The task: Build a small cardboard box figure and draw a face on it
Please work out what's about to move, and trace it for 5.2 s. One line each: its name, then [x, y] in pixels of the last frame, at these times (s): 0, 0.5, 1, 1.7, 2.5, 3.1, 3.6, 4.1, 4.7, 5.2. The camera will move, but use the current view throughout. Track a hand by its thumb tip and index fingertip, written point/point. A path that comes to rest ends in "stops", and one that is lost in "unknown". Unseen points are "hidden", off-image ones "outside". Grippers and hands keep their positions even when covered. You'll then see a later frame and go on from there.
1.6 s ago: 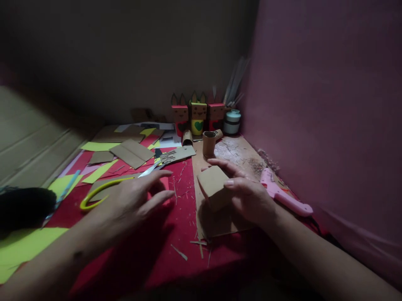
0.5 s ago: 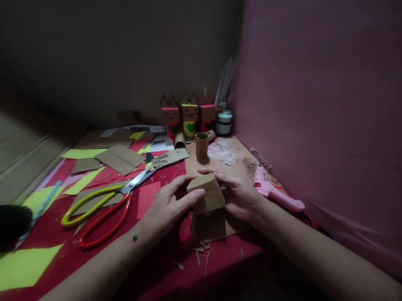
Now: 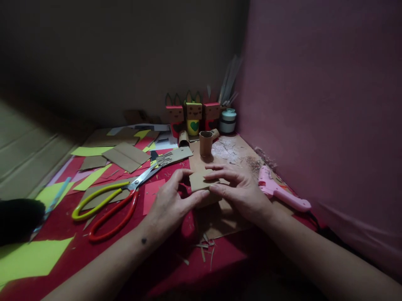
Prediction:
left hand: [208, 189]/[195, 176] [203, 188]/[201, 171] [202, 187]/[197, 187] [201, 186]/[198, 189] [197, 170]/[200, 171] [205, 183]/[199, 171] [205, 183]/[201, 161] [202, 184]/[203, 168] stops
right hand: [209, 187]/[206, 177] [213, 186]/[209, 180] [215, 184]/[214, 186] [217, 182]/[219, 188] [216, 178]/[214, 167] [227, 156]/[217, 167] [219, 169]/[210, 164] [220, 170]/[209, 166] [219, 174]/[209, 168] [216, 173]/[205, 170]

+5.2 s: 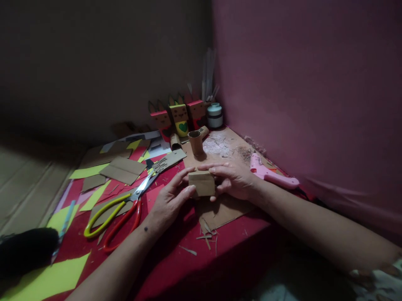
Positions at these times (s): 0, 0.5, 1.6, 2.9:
small brown cardboard box: [202, 184] [198, 179] [200, 192] [206, 178]
left hand: [196, 184]/[195, 169] [189, 178]/[191, 164] [187, 181]/[200, 170] unknown
right hand: [207, 171]/[198, 170] [211, 178]/[198, 164] [211, 195]/[193, 174] [206, 180]/[206, 159]

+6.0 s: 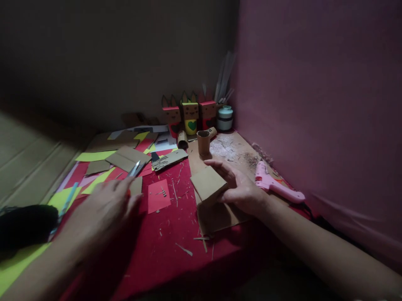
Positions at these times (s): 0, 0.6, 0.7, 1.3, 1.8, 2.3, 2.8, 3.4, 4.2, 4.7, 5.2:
small brown cardboard box: [209, 186] [211, 179] [211, 177] [205, 180] [208, 183] [207, 184] [206, 178] [207, 183] [206, 169] [203, 170] [203, 171]
scissors with red and yellow handles: [126, 184] [116, 193] stops
left hand: [147, 193]/[148, 182] [209, 196]/[201, 184] [209, 196]/[201, 186] [211, 195]/[208, 189] [203, 200]/[202, 175] [202, 201]/[204, 180] [199, 188]/[194, 164] [200, 188]/[197, 169] [195, 188]/[192, 171] [198, 188]/[192, 169] [197, 186]/[189, 159]
right hand: [219, 205]/[207, 165] [221, 184]/[212, 163] [223, 185]/[212, 163] [215, 196]/[205, 161] [218, 196]/[207, 161] [212, 197]/[204, 168] [217, 190]/[203, 172] [210, 196]/[205, 168] [214, 180]/[203, 155] [212, 182]/[201, 163] [207, 178]/[201, 151]

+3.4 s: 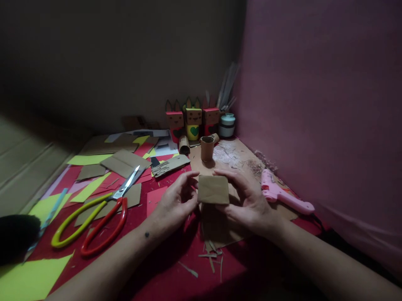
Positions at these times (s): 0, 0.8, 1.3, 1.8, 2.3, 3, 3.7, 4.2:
small brown cardboard box: [214, 191] [210, 176] [207, 176] [208, 178] [210, 184] stops
left hand: [206, 197]/[202, 176] [200, 196]/[195, 177] [203, 196]/[196, 176] [201, 194]/[193, 165] [208, 186]/[204, 165] [204, 180]/[203, 169] stops
right hand: [218, 205]/[214, 174] [218, 187]/[207, 161] [216, 190]/[205, 170] [212, 185]/[206, 156] [214, 179]/[210, 172] [217, 177]/[217, 169] [215, 177]/[219, 175] [215, 177]/[217, 177]

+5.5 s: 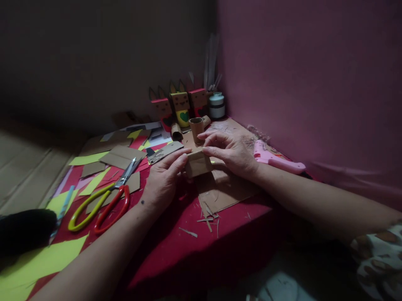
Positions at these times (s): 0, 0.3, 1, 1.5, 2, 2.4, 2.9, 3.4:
small brown cardboard box: [199, 163] [199, 163] [195, 160] [197, 156] [203, 160] [203, 160] [199, 157] [192, 155]
left hand: [190, 155]/[191, 150] [191, 155]/[193, 151] [187, 152]/[189, 147] [200, 168]/[186, 144] [201, 175]/[192, 151] [203, 176]/[196, 155] [192, 160]/[195, 158] [191, 160]/[192, 152]
right hand: [203, 150]/[206, 151] [203, 151]/[206, 154] [196, 166]/[194, 139] [205, 171]/[190, 140] [214, 163]/[201, 140] [202, 148]/[201, 138] [203, 151]/[198, 142] [206, 156]/[199, 134]

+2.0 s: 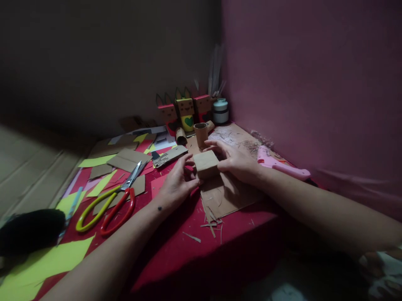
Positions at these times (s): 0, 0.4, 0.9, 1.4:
small brown cardboard box: [207, 165] [207, 165] [203, 162] [196, 159]
left hand: [205, 180]/[196, 156] [206, 181]/[200, 159] [196, 164]/[199, 162] [196, 164]/[197, 156]
right hand: [218, 168]/[205, 145] [206, 153]/[205, 143] [208, 156]/[202, 147] [210, 161]/[204, 139]

